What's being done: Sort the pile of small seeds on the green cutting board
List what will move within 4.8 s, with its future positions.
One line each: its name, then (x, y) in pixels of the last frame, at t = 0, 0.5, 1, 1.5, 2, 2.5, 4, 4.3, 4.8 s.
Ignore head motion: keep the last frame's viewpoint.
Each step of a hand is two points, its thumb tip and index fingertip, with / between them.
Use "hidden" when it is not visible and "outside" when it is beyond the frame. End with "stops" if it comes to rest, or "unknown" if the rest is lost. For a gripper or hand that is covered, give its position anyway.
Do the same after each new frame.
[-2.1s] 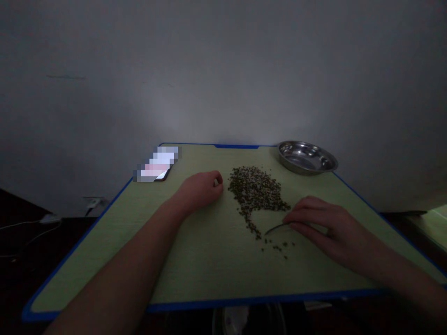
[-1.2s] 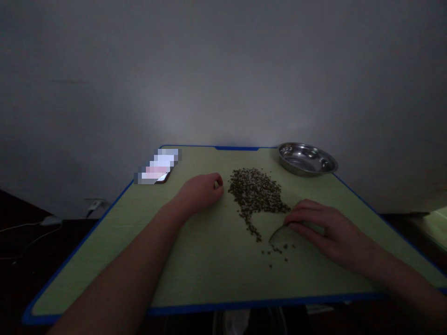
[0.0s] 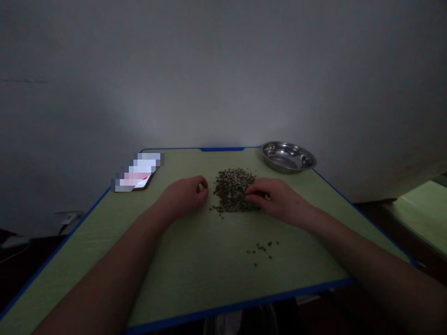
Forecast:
clear plastic protractor: (244, 202) (279, 223) (265, 249) (262, 270) (259, 281) (264, 279) (287, 226) (284, 232) (287, 241)
small cluster of dark seeds: (263, 248) (263, 248) (262, 262) (264, 288) (260, 302) hidden hidden hidden hidden
left hand: (207, 191)/(207, 190) (208, 189)/(206, 189) (204, 177)/(197, 184) (206, 180)/(200, 185) (206, 182)/(200, 186) (206, 182)/(200, 186) (205, 184)/(200, 189) stops
right hand: (248, 197)/(246, 200) (283, 215)/(281, 220) (262, 234)/(261, 241) (258, 252)/(258, 258) (253, 265)/(255, 270) (267, 265)/(266, 268) (288, 216)/(282, 214) (284, 222)/(278, 221) (288, 228)/(282, 227)

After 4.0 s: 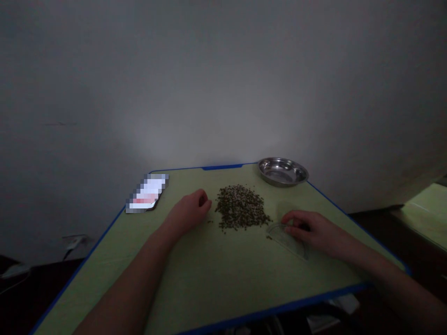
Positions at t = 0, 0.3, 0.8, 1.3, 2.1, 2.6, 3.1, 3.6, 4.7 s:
clear plastic protractor: (288, 238) (284, 245) (288, 253) (282, 262) (271, 289) (280, 276) (272, 243) (248, 220) (240, 221)
right hand: (287, 229)/(282, 227) (284, 235)/(279, 234) (287, 241)/(283, 240) (280, 248)/(276, 248) (266, 276)/(258, 273) (278, 267)/(271, 266) (270, 234)/(270, 238) (248, 213)/(248, 214) (238, 214)/(240, 216)

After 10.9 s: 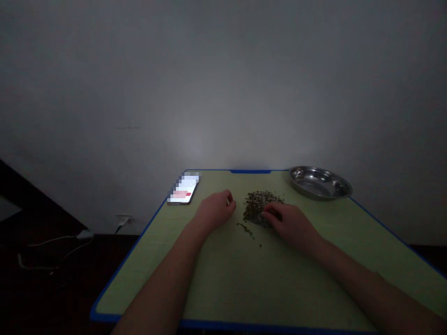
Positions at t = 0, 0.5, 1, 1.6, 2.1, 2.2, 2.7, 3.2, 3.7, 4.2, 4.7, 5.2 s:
clear plastic protractor: (264, 220) (258, 218) (247, 219) (246, 239) (247, 233) (244, 231) (242, 255) (254, 273) (263, 288) (274, 297) (279, 300) (283, 305)
small cluster of dark seeds: (247, 231) (247, 231) (247, 231) (250, 250) (251, 260) (251, 260) (251, 266) (258, 289) (269, 301) (279, 314) (288, 321) hidden
right hand: (264, 214)/(264, 216) (258, 212)/(260, 215) (247, 211)/(249, 212) (246, 229)/(246, 228) (247, 223)/(248, 223) (244, 223)/(246, 223) (237, 242)/(235, 242) (247, 259)/(243, 258) (257, 270)/(254, 269) (268, 277)/(268, 278) (272, 281)/(274, 286) (276, 283)/(276, 287)

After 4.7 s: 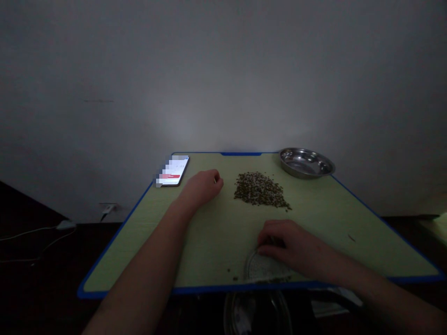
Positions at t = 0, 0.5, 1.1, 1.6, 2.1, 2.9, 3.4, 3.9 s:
clear plastic protractor: (265, 265) (268, 268) (267, 268) (246, 241) (245, 264) (259, 271) (282, 230) (302, 181)
right hand: (259, 250)/(261, 254) (263, 251)/(263, 255) (262, 253)/(263, 257) (249, 230)/(248, 234) (239, 250)/(239, 251) (252, 256)/(252, 260) (283, 220)/(285, 227) (296, 175)/(297, 176)

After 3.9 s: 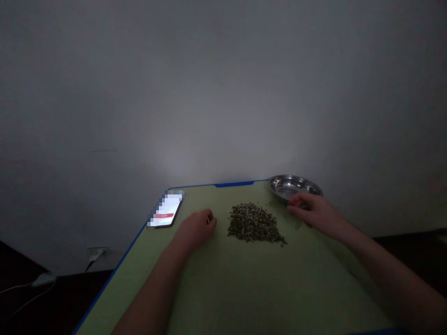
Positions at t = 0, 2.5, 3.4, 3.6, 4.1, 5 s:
clear plastic protractor: (295, 214) hidden hidden hidden (265, 200) (266, 201)

